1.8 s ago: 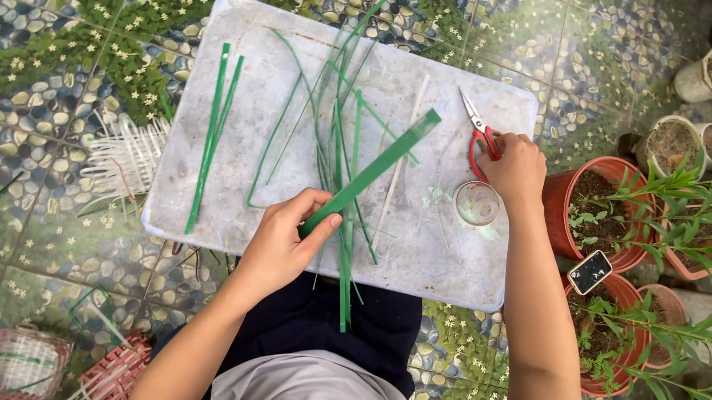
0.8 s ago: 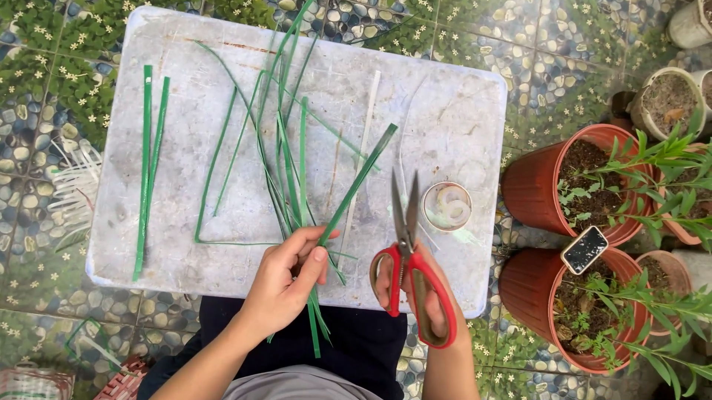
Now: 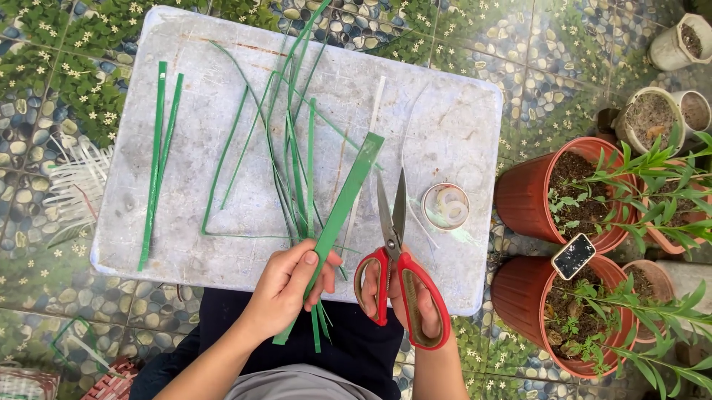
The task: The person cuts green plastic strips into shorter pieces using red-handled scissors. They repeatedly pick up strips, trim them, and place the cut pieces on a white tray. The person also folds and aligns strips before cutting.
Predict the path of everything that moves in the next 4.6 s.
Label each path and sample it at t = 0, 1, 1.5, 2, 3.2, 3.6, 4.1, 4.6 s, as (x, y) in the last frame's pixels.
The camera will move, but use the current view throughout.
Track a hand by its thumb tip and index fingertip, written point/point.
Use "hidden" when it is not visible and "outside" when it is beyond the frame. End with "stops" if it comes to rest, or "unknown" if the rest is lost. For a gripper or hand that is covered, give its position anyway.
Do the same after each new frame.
red-handled scissors: (394, 251) (374, 264) (379, 268) (378, 261) (369, 266) (363, 281) (395, 288) (399, 287)
wide folded green plastic strip: (333, 228) (328, 233) (332, 233) (328, 225) (328, 233) (324, 242) (329, 248) (330, 250)
left hand: (316, 254)/(340, 265) (330, 259)/(332, 277) (335, 263)/(329, 273) (319, 253)/(316, 253) (314, 258)/(326, 269) (306, 265)/(330, 281) (309, 274)/(324, 280) (311, 274)/(315, 264)
right hand: (422, 290)/(378, 260) (403, 305)/(361, 286) (398, 306)/(356, 276) (387, 291)/(364, 297) (377, 302)/(357, 298) (374, 320)/(362, 308) (405, 329)/(369, 286) (409, 329)/(374, 284)

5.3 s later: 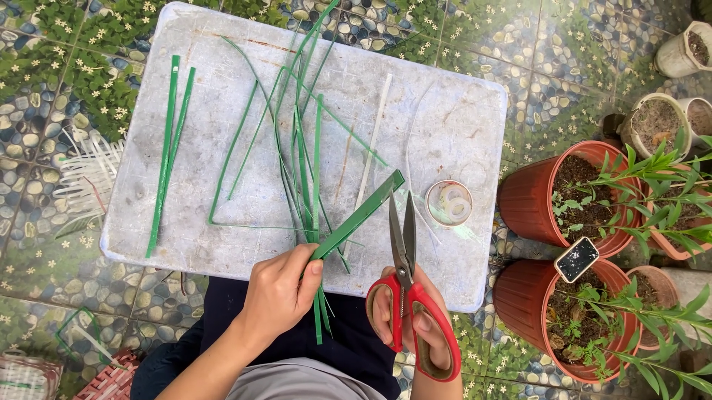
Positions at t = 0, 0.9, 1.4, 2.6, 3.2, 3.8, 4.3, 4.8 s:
red-handled scissors: (405, 277) (400, 261) (391, 263) (385, 261) (388, 267) (381, 265) (390, 247) (386, 244)
left hand: (317, 264)/(317, 254) (331, 257)/(322, 251) (327, 255)/(320, 250) (323, 255)/(333, 226) (317, 253)/(330, 221) (315, 251)/(332, 216) (321, 257)/(345, 240) (330, 264)/(355, 255)
right hand: (413, 316)/(380, 273) (384, 291)/(397, 277) (376, 280)/(395, 271) (367, 278)/(388, 271) (368, 285)/(387, 277) (362, 283)/(379, 275) (369, 272)/(389, 260) (360, 270)/(394, 257)

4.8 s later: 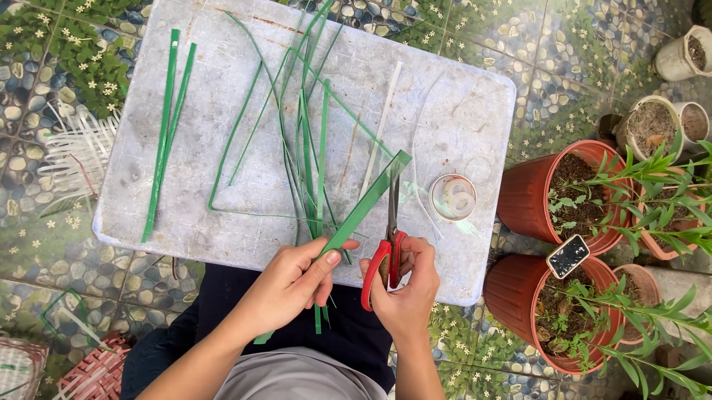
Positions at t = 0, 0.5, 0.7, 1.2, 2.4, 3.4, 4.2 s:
red-handled scissors: (392, 236) (394, 230) (395, 233) (390, 249) (388, 250) (393, 248) (393, 256)
wide folded green plastic strip: (339, 239) (352, 246) (361, 246) (365, 242) stops
left hand: (336, 254)/(360, 245) (349, 262)/(369, 227) (361, 265)/(372, 227) (358, 259)/(346, 283) (360, 253)/(353, 280) stops
right hand: (364, 261)/(399, 249) (379, 251)/(396, 246) (378, 253)/(394, 249) (374, 266)/(390, 262) (370, 273)/(379, 267) (375, 271)/(383, 266) (373, 277)/(384, 273)

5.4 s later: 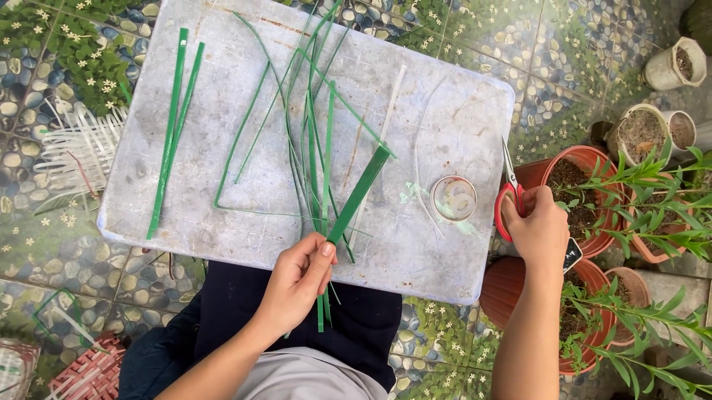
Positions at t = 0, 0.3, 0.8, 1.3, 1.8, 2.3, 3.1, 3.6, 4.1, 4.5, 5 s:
red-handled scissors: (513, 184) (515, 189) (522, 189) (496, 195) (497, 190) (509, 173) (499, 176) (491, 147) (478, 133) (484, 127) (496, 98)
left hand: (329, 246)/(332, 270) (338, 244)/(339, 266) (338, 244)/(339, 266) (339, 246)/(340, 267) (336, 246)/(339, 268) (332, 243)/(340, 264) (337, 247)/(343, 267) (343, 246)/(351, 260) (342, 244)/(349, 252) stops
right hand: (506, 199)/(523, 206) (501, 203)/(527, 206) (502, 205)/(533, 201) (483, 210)/(504, 214) (486, 199)/(498, 211) (505, 193)/(518, 194) (496, 195)/(512, 193) (485, 165)/(502, 163) (470, 151)/(493, 146) (482, 144)/(497, 142) (504, 88)/(483, 118)

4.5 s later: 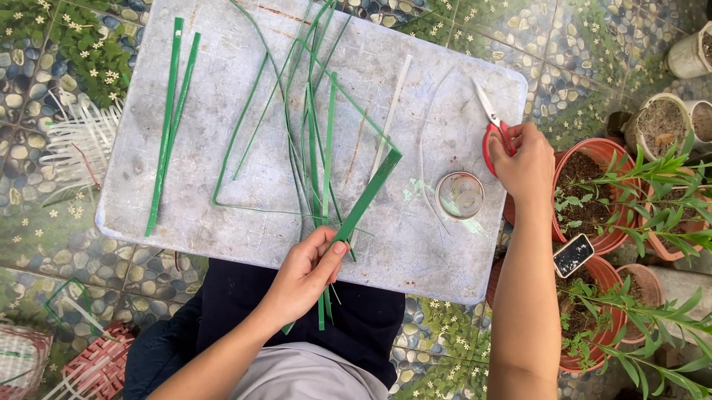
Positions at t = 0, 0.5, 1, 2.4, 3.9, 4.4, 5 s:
red-handled scissors: (495, 122) (508, 92) (510, 101) (478, 131) stops
wide folded green plastic strip: (347, 230) (348, 232) (345, 230) (367, 254) (400, 187) (415, 147) (433, 156)
left hand: (339, 245)/(347, 253) (339, 247)/(349, 255) (340, 248)/(345, 257) (345, 274)/(343, 284) (337, 214)/(341, 228) (371, 181)/(369, 198) (348, 164)/(336, 189)
right hand: (492, 140)/(508, 138) (517, 82)/(494, 114) (503, 105)/(510, 123) (403, 235)/(392, 218) (377, 208)/(370, 224) (399, 167)/(379, 206) (408, 158)/(405, 200)

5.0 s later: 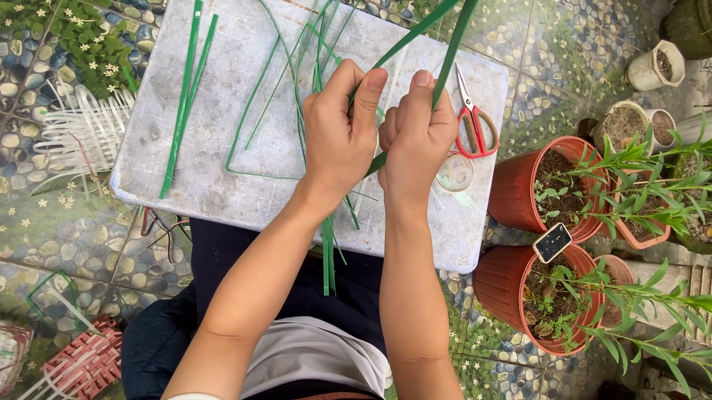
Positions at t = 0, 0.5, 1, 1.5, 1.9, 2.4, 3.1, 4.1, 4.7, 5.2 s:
wide folded green plastic strip: (445, 72) (455, 75) (455, 74) (456, 74) (458, 75) (463, 76) (473, 100) (395, 143) (331, 145) (220, 141)
left hand: (376, 77)/(362, 109) (379, 73)/(360, 107) (374, 71)/(354, 107) (362, 69)/(346, 107) (358, 66)/(342, 106) (358, 69)/(343, 105) (388, 121)/(409, 100) (362, 227)/(361, 200) (334, 205)/(342, 194) (280, 170)/(271, 157)
right hand: (424, 77)/(419, 120) (435, 80)/(429, 123) (435, 81)/(428, 121) (438, 84)/(431, 125) (442, 85)/(435, 127) (445, 88)/(438, 128) (448, 103)/(441, 144) (364, 203)/(359, 174) (419, 187)/(393, 172) (374, 235)/(366, 226)

